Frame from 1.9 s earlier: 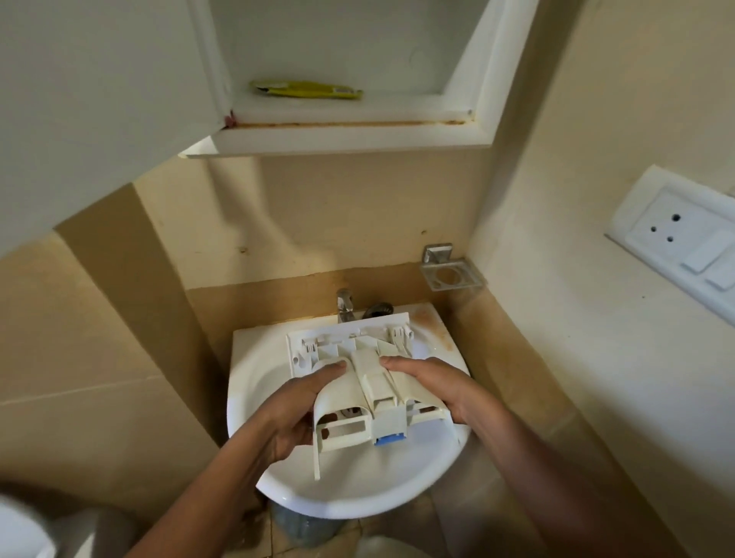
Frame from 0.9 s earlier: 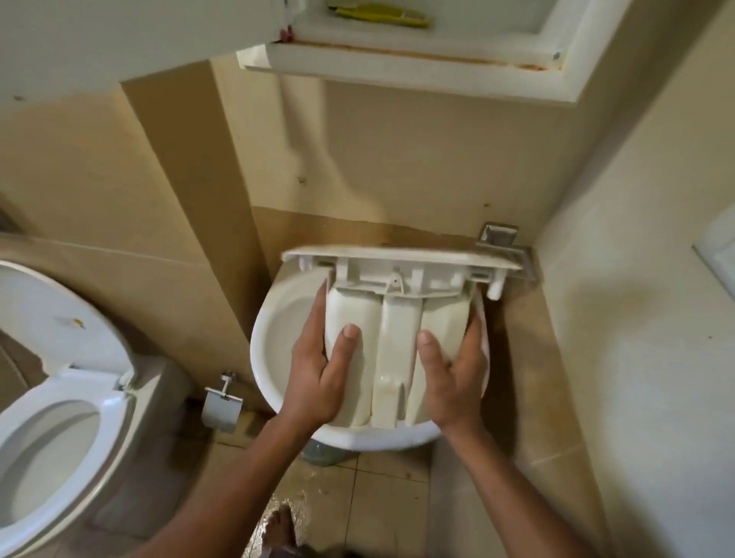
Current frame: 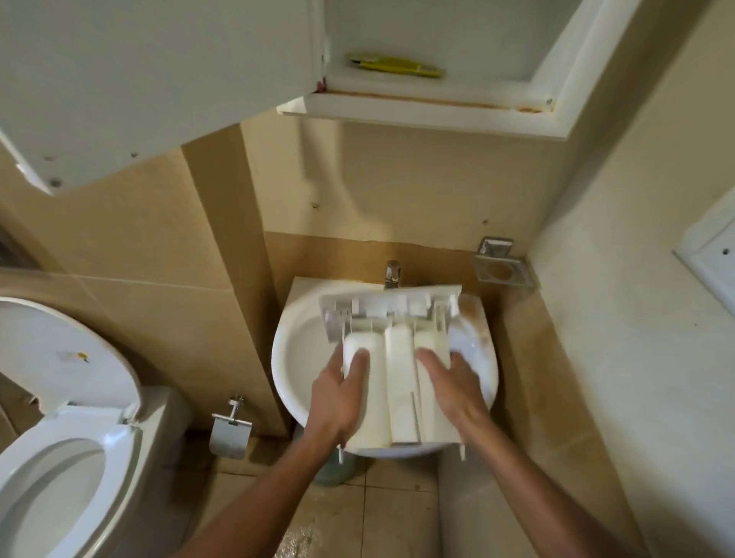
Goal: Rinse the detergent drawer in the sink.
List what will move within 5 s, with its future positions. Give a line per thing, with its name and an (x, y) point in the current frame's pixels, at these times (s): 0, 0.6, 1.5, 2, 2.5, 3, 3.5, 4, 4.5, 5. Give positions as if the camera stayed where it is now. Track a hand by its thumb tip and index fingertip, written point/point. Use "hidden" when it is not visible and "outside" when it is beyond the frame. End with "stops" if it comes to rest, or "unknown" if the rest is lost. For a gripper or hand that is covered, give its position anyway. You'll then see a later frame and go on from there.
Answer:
white detergent drawer with blue insert: (396, 370) (387, 393) (416, 352) (401, 430) (400, 419) (425, 338) (439, 386) (421, 379) (459, 286) (412, 411)
left hand: (361, 351)/(359, 343) (350, 373)/(361, 382) (381, 340)/(389, 329) (355, 416)/(358, 421) (350, 391)/(354, 403) (358, 331)/(358, 354) (422, 392)/(398, 383) (385, 375)/(376, 335) (419, 292)/(418, 263) (380, 380)/(383, 401)
right hand: (419, 351)/(419, 360) (416, 372)/(415, 377) (455, 354)/(480, 334) (442, 436)/(438, 437) (439, 426)/(431, 428) (468, 351)/(464, 355) (464, 337)/(454, 339) (395, 295)/(358, 293) (536, 280)/(508, 272) (456, 392)/(451, 395)

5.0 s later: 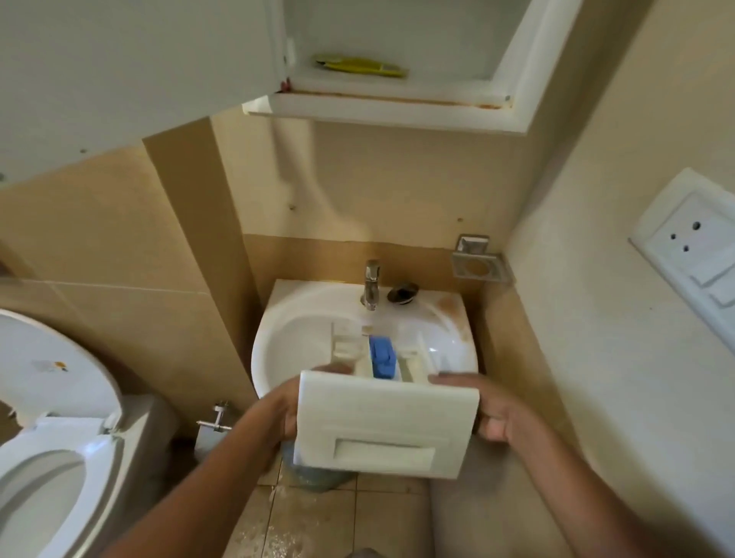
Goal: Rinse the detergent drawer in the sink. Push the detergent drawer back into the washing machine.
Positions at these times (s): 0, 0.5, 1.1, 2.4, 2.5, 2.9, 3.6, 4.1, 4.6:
white detergent drawer with blue insert: (385, 405) (383, 433) (383, 426) outside outside hidden hidden hidden hidden
left hand: (351, 375)/(354, 396) (349, 409)/(346, 425) (343, 390)/(345, 396) outside unknown
right hand: (429, 385)/(425, 389) (426, 404)/(430, 424) (428, 390)/(424, 411) outside outside unknown

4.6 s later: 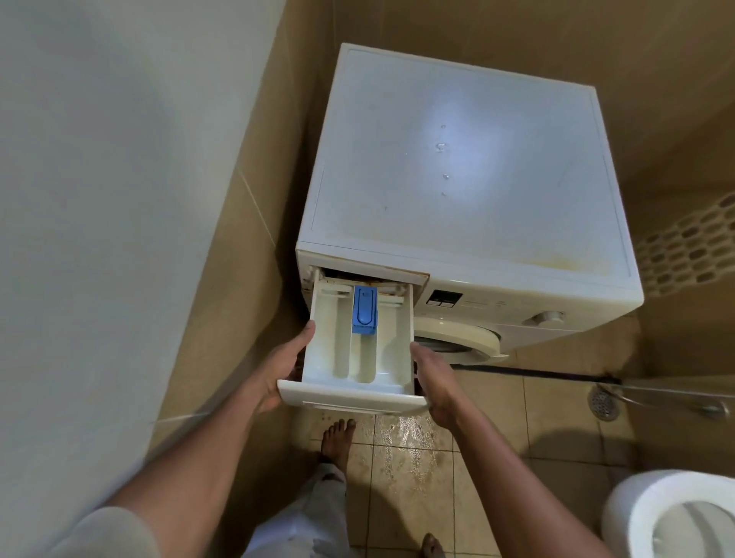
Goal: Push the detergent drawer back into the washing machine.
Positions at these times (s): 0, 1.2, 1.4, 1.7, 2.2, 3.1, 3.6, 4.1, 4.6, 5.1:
white detergent drawer with blue insert: (361, 347) (356, 343) (353, 339) (356, 341) (355, 340) (355, 326) (355, 330) (354, 327) (358, 298) (361, 282)
left hand: (317, 326)/(331, 344) (311, 316)/(324, 335) (309, 315)/(319, 334) (313, 316)/(323, 335) (312, 319)/(322, 336) (284, 295)/(304, 312) (300, 354)/(316, 359) (338, 348)/(334, 351) (347, 292)/(342, 302) (351, 261)/(348, 274)
right hand: (416, 346)/(398, 352) (413, 344)/(403, 342) (410, 346)/(395, 349) (408, 346)/(394, 349) (409, 343)/(391, 354) (419, 324)/(402, 327) (353, 392)/(360, 389) (351, 352)/(345, 362) (363, 294)/(358, 309) (368, 259)/(361, 281)

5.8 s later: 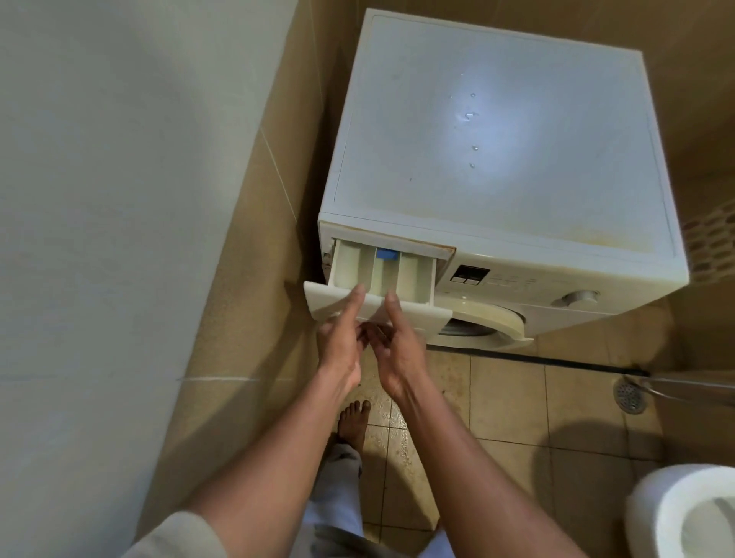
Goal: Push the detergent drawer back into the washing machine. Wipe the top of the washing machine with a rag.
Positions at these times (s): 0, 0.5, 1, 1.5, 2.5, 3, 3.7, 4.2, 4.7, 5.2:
white detergent drawer with blue insert: (379, 290) (379, 289) (386, 256) (379, 296) (383, 260) (384, 257) (398, 259) stops
left hand: (368, 294)/(365, 303) (365, 295)/(363, 302) (377, 228)/(374, 239) (362, 316)/(364, 323) (374, 239)/(373, 252) (380, 234)/(379, 260) outside unknown
right hand: (387, 297)/(378, 310) (387, 300)/(380, 311) (394, 231)/(389, 255) (384, 322)/(376, 329) (394, 242)/(386, 264) (399, 237)/(392, 274) outside unknown

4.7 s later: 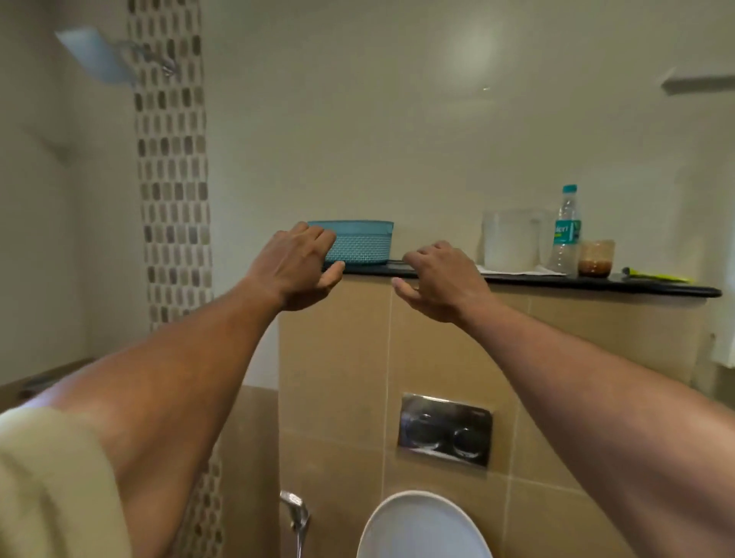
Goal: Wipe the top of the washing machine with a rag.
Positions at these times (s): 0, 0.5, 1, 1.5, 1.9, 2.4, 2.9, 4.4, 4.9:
teal plastic basket: (354, 243) (354, 243) (347, 242) (329, 227) (208, 301) outside hidden hidden hidden
left hand: (341, 261)/(328, 243) (325, 229)/(307, 208) (326, 215)/(322, 226) (290, 190)/(295, 213) (137, 260)/(131, 283) unknown
right hand: (394, 280)/(412, 272) (357, 235)/(381, 211) (346, 235)/(379, 229) (337, 218)/(362, 205) (236, 273)/(267, 268) outside unknown

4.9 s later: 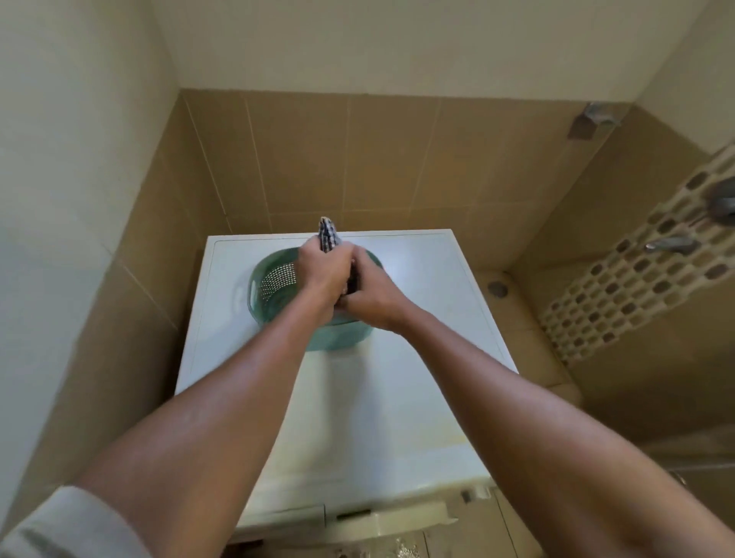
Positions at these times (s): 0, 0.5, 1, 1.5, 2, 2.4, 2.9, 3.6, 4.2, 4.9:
black and white checkered rag: (338, 255) (446, 408) (451, 361) (437, 379) (407, 357) (318, 385) (332, 425) (212, 510) (250, 523) (254, 536)
left hand: (349, 249)/(349, 250) (429, 403)/(418, 388) (424, 407)/(417, 384) (385, 400)/(378, 383) (355, 423)/(348, 405) (300, 422)/(286, 401) (250, 493)/(237, 466) outside outside outside
right hand: (332, 306)/(336, 258) (458, 432)/(439, 378) (434, 360)/(457, 330) (429, 395)/(418, 354) (389, 370)/(394, 325) (288, 422)/(301, 364) (296, 440)/(323, 387) outside/(167, 539) (201, 557)/(207, 533) outside/(224, 528)

